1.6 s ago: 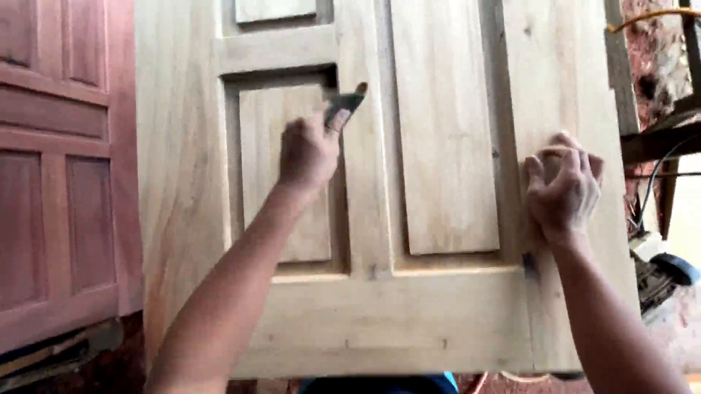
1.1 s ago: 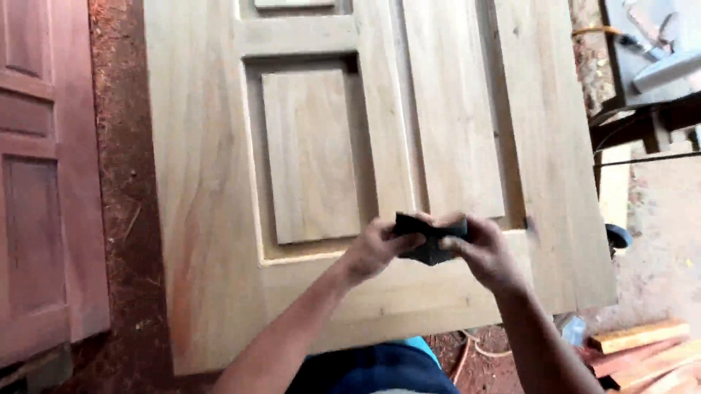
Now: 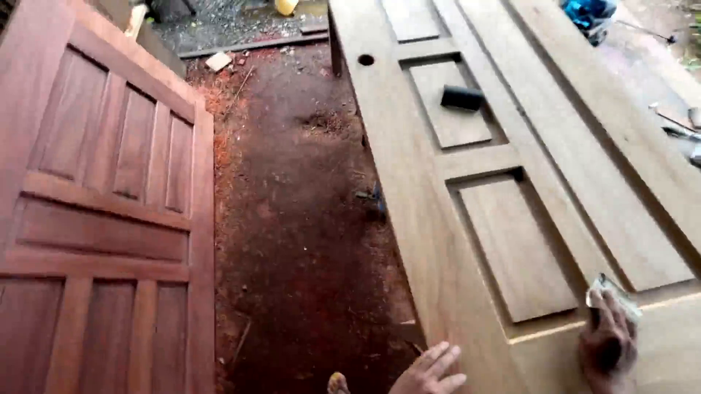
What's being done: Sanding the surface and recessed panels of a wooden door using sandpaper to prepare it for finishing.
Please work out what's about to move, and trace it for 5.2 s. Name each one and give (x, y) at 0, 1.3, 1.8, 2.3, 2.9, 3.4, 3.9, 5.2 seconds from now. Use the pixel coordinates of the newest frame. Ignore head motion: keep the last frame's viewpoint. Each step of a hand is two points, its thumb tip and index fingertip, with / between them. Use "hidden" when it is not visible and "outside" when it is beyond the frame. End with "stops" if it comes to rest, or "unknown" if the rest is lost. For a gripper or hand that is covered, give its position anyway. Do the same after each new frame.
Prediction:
dark sandpaper piece with lettered backing: (611, 302) (549, 197) (482, 62) (481, 62) (481, 64) (488, 67) (464, 48) (470, 50)
dark sandpaper piece with butterfly-print backing: (461, 98) (450, 107) stops
left hand: (454, 383)/(462, 377) (434, 112)/(459, 96) (433, 26)/(435, 21) (431, 29)/(441, 24) (431, 31)/(441, 26) stops
right hand: (587, 306)/(593, 292) (527, 185)/(543, 191) (467, 66)/(471, 63) (465, 64)/(478, 59) (465, 67)/(476, 61) (469, 66)/(486, 64) (461, 54)/(467, 48) (464, 56)/(474, 48)

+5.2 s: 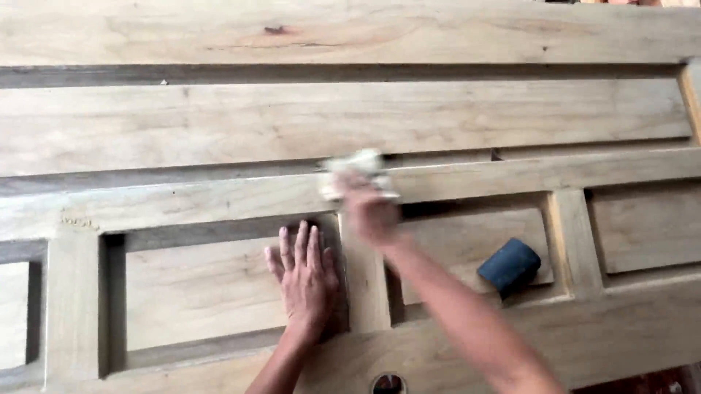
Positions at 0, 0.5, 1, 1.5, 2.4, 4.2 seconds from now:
dark sandpaper piece with lettered backing: (357, 177) (459, 165) (582, 169) (518, 186) (437, 182) (628, 177)
left hand: (329, 250)/(315, 226) (331, 251)/(316, 227) (345, 253)/(315, 230) (394, 243)/(339, 225) (376, 246)/(340, 229) (378, 240)/(343, 224)
right hand: (369, 192)/(357, 170) (451, 184)/(452, 163) (545, 182)/(555, 163) (513, 202)/(508, 182) (444, 209)/(432, 192) (595, 190)/(599, 168)

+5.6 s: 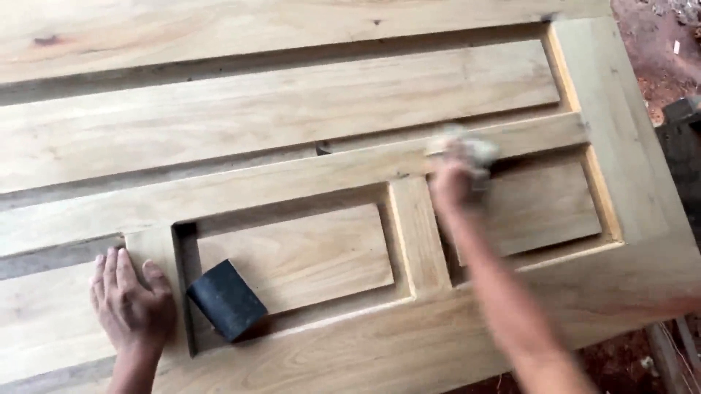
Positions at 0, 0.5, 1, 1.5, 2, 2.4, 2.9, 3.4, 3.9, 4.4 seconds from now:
dark sandpaper piece with lettered backing: (463, 153) (333, 166) (320, 170) (347, 169) (233, 191) (299, 167) (216, 172) (379, 253) stops
dark sandpaper piece with butterfly-print backing: (227, 300) (227, 300) (227, 300) (227, 300) (227, 300) (227, 300) (227, 300) (227, 300) (66, 272) outside
left hand: (147, 267)/(119, 252) (138, 269)/(116, 252) (136, 267)/(114, 252) (141, 264)/(122, 248) (142, 278)/(121, 259) outside outside outside outside outside
right hand: (439, 155)/(428, 151) (350, 184)/(335, 161) (341, 184)/(333, 162) (369, 187)/(351, 169) (238, 211)/(228, 192) (265, 192)/(266, 179) (182, 205)/(175, 192) (265, 284)/(287, 261) (130, 244)/(166, 237) outside

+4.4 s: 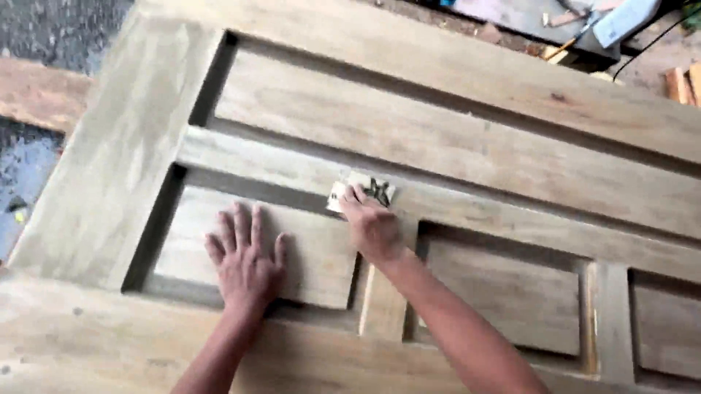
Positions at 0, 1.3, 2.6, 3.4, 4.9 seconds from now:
dark sandpaper piece with butterfly-print backing: (363, 193) (379, 177) (415, 203) (449, 211) (474, 209)
right hand: (366, 207)/(359, 198) (385, 199)/(380, 188) (418, 223)/(407, 209) (451, 230)/(440, 211) (471, 219)/(470, 204)

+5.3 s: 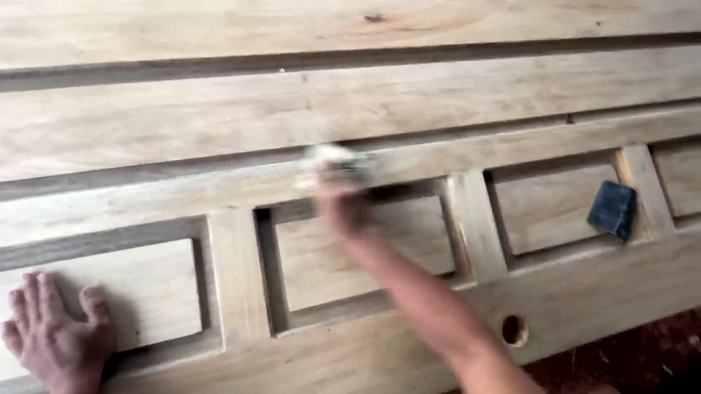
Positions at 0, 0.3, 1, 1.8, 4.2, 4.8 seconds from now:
dark sandpaper piece with butterfly-print backing: (334, 167) (525, 143) (231, 171) outside outside outside
left hand: (94, 289)/(43, 276) (92, 284)/(41, 270) (101, 283)/(55, 267) outside outside outside
right hand: (342, 173)/(338, 165) (494, 155)/(489, 148) (248, 201)/(232, 180) (27, 232)/outside outside outside

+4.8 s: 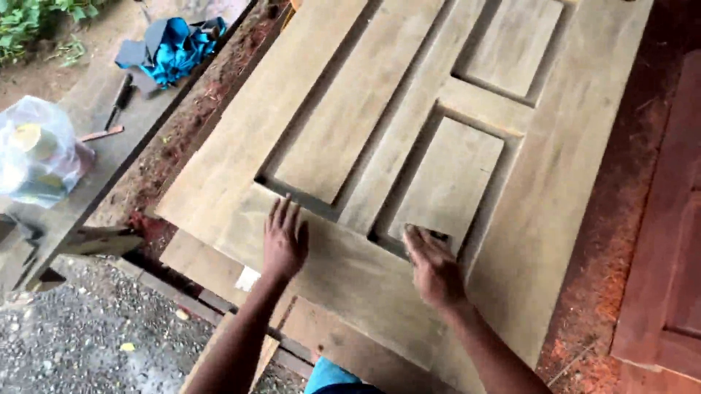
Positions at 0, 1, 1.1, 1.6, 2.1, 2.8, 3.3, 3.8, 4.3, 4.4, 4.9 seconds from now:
dark sandpaper piece with butterfly-print backing: (429, 241) (389, 196) (382, 214) (393, 191) (374, 239) (384, 188) (410, 138) (403, 172) (429, 130) (441, 103) (412, 163)
left hand: (304, 220)/(300, 200) (321, 137)/(307, 115) (320, 136)/(305, 114) (323, 137)/(308, 116) stops
right hand: (421, 254)/(405, 231) (371, 214)/(363, 195) (369, 233)/(356, 208) (382, 210)/(368, 189) (359, 242)/(354, 227) (364, 199)/(360, 184) (396, 159)/(386, 132) (391, 177)/(382, 160) (412, 139)/(409, 116) (424, 121)/(418, 97) (408, 159)/(397, 136)

